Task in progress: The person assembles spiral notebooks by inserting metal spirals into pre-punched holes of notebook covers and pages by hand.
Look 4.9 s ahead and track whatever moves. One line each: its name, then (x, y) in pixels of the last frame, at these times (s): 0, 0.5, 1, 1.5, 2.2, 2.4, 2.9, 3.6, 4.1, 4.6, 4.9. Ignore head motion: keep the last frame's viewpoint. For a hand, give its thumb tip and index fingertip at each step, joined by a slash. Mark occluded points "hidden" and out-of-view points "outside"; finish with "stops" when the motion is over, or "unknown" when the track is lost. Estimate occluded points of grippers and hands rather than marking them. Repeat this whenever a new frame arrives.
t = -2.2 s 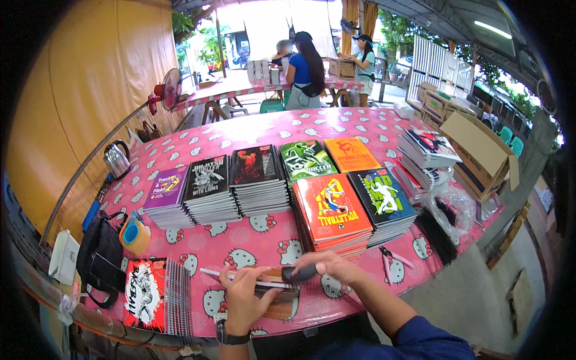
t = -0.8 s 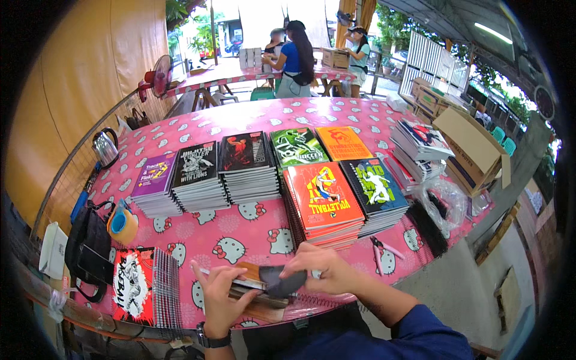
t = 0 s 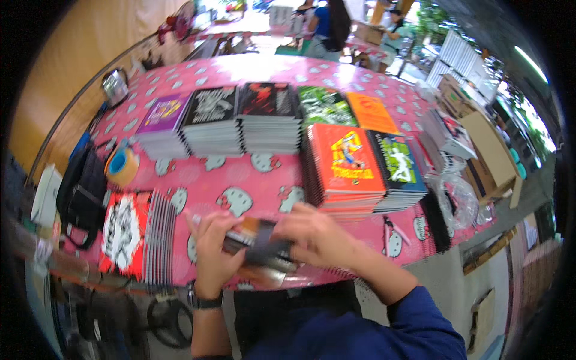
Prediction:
red baseball notebook: (248, 241) (259, 238) (265, 239) (268, 236) (270, 237) (271, 235) (280, 231) (278, 242) (280, 243) (286, 246) (223, 247)
black rubber pad: (266, 245) (268, 210) (266, 213) (269, 196) (251, 192) (249, 195) (249, 201) (251, 210) stops
black spiral coil: (328, 269) (304, 247) (297, 244) (295, 232) (287, 229) (285, 225) (287, 218) (275, 230) (282, 234) (289, 227) (210, 210)
left hand: (251, 248)/(238, 219) (220, 225)/(201, 200) (230, 223)/(214, 202) (229, 222)/(211, 204) (231, 223)/(213, 204) (231, 221)/(214, 202) (259, 216)/(259, 203) (259, 229)/(258, 224) (267, 235)/(263, 227) (278, 236)/(268, 230) (210, 258)/(173, 236)
right hand: (293, 247)/(280, 237) (284, 226)/(268, 214) (276, 228)/(263, 215) (275, 203)/(263, 193) (258, 206)/(245, 194) (258, 205)/(243, 191) (275, 223)/(276, 206) (275, 243)/(278, 225) (285, 242)/(284, 225) (279, 247)/(292, 232) (205, 258)/(205, 242)

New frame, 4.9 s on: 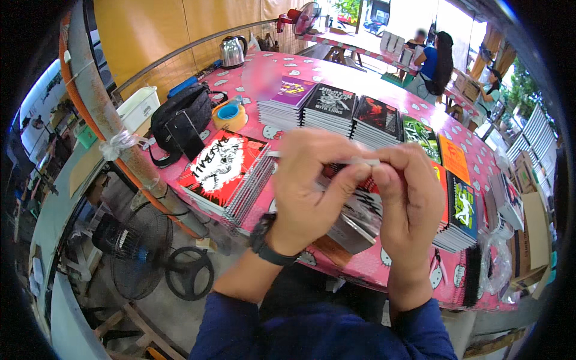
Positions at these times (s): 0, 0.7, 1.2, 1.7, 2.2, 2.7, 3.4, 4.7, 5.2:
red baseball notebook: (358, 184) (226, 169) (228, 171) (231, 173) (236, 164) stops
black rubber pad: (340, 198) (340, 198) (340, 198) (340, 198) (348, 204) (357, 210) (403, 236) (405, 244) (405, 244)
wooden notebook holder: (347, 234) (347, 234) (347, 234) (347, 234) (347, 234) (347, 241) (392, 257) (397, 264) (397, 264)
black spiral coil: (351, 162) (254, 183) (254, 186) (256, 189) (264, 173) (264, 173) hidden hidden hidden
left hand: (366, 177)/(351, 151) (188, 169)/(194, 166) (174, 184)/(190, 174) (177, 190)/(193, 179) (172, 216)/(164, 200) (341, 245)/(324, 211) (381, 257)/(372, 226) (452, 180)/(452, 174) (500, 187)/(485, 188)
right hand: (379, 166)/(379, 159) (268, 141)/(266, 140) (281, 142)/(271, 144) (281, 150)/(272, 159) (324, 213)/(329, 190) (365, 208)/(368, 192) (436, 262)/(442, 251) (520, 216)/(514, 221) (517, 212)/(512, 219)

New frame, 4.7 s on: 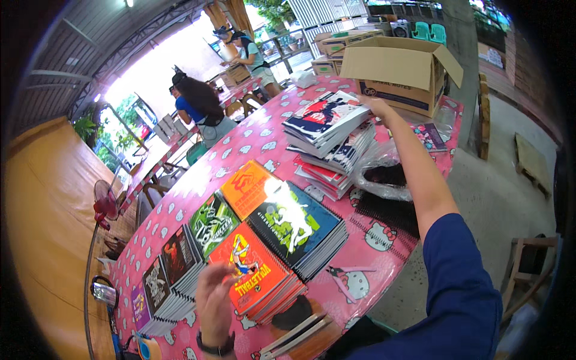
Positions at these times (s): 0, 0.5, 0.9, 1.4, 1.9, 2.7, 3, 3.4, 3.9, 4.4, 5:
stack of navy karate notebooks: (327, 121) (327, 121) (330, 122) (328, 164) (195, 244) (178, 284) (200, 294) (203, 290) (204, 291) (196, 294) (198, 293)
left hand: (222, 281)/(223, 265) (300, 134)/(299, 148) (301, 133)/(307, 141) (301, 183)/(288, 161) (191, 292)/(166, 262) (180, 307)/(156, 293) (201, 314)/(179, 303) (214, 308)/(182, 303) (207, 311)/(188, 302) (205, 305)/(175, 314) (200, 304)/(178, 312)
right hand: (356, 96)/(361, 104) (349, 103)/(356, 109) (352, 101)/(360, 110) (372, 151)/(375, 144) (229, 241)/(218, 194) (196, 285)/(180, 249) (214, 290)/(196, 258) (200, 302)/(181, 267) (210, 291)/(186, 271) (203, 294)/(179, 264) (200, 291)/(187, 286)

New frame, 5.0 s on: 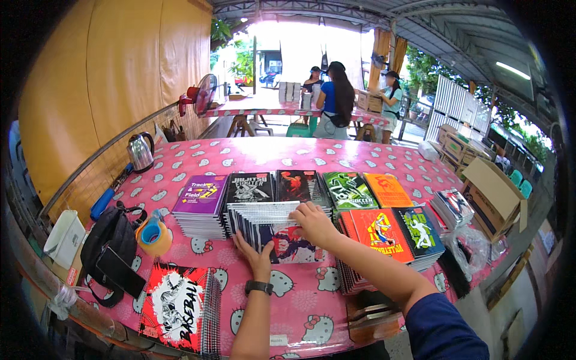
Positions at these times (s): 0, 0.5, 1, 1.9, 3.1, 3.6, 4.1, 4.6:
black rubber pad: (371, 298) (371, 298) (371, 298) (371, 298) (415, 237) (405, 243) stops
wooden notebook holder: (373, 319) (373, 319) (373, 319) (373, 319) (310, 328) (325, 322) (333, 328) (333, 328)
navy karate notebook: hidden (285, 238) (373, 268) (377, 304) (312, 321) (330, 311) (330, 309) (327, 307)
left hand: (274, 242)/(236, 232) (274, 236)/(252, 220) (346, 281)/(337, 271) (349, 314)/(353, 305) (303, 329)/(278, 309) (278, 292)/(282, 282) (281, 294)/(273, 273) (379, 310)/(374, 303)
right hand: (297, 231)/(293, 218) (307, 222)/(307, 215) (397, 292)/(395, 282) (397, 313)/(398, 308) (409, 265)/(417, 248) (380, 303)/(371, 299) (449, 262)/(450, 261) (399, 303)/(394, 294)

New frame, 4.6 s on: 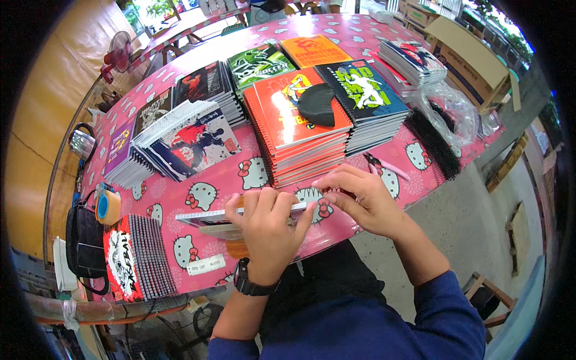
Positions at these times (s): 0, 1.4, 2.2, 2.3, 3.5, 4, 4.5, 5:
black rubber pad: (317, 104) (360, 186) (330, 193) (322, 199) (261, 202) (241, 192) (235, 190) (213, 193)
navy karate notebook: (241, 214) (241, 218) (244, 219) (245, 221) (242, 219) (258, 211) (259, 210) (264, 209)
black spiral coil: (337, 191) (354, 216) (378, 207) (376, 211) (323, 205) (314, 204) (301, 204) (282, 200)
left hand: (309, 208)/(294, 200) (309, 225)/(303, 216) (284, 227)/(268, 212) (280, 229)/(265, 213) (253, 224)/(228, 201) (204, 214)/(188, 197) (202, 214)/(191, 196) (203, 214)/(194, 198)
right hand: (328, 197)/(318, 184) (381, 179)/(374, 168) (353, 201)/(327, 184) (361, 203)/(320, 195) (260, 195)/(259, 190) (251, 187)/(240, 193) (225, 196)/(220, 196) (211, 188)/(208, 193)

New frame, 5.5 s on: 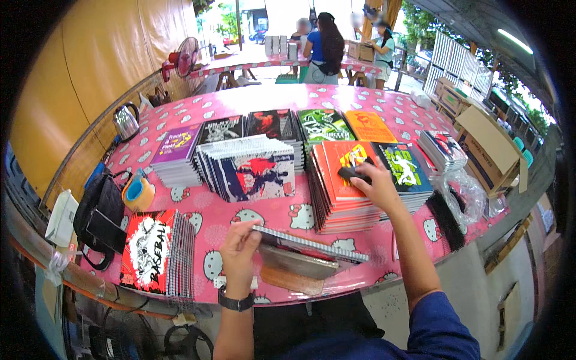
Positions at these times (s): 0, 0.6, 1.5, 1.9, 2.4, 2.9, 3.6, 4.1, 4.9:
black rubber pad: (356, 172) (342, 167) stops
navy karate notebook: (309, 247) (312, 255) (165, 220) (140, 256) (144, 252) stops
black spiral coil: (311, 242) (314, 252) (197, 176) (166, 257) stops
navy karate notebook: hidden hidden hidden hidden (250, 177) (236, 157) (284, 251) (252, 253) (272, 251)
left hand: (253, 234)/(250, 219) (306, 254)/(300, 249) (109, 264)/(103, 254) (115, 282)/(109, 275) (112, 292)/(100, 289) (191, 249)/(136, 231) (241, 261)/(228, 246) (222, 256)/(213, 239) (241, 244)/(216, 223)
right hand: (349, 179)/(355, 167) (312, 263)/(320, 243) (320, 209)/(326, 193) (324, 204)/(331, 198) (262, 165)/(259, 153) (270, 153)/(271, 144) (335, 254)/(335, 246) (421, 211)/(426, 204) (419, 210)/(412, 203)

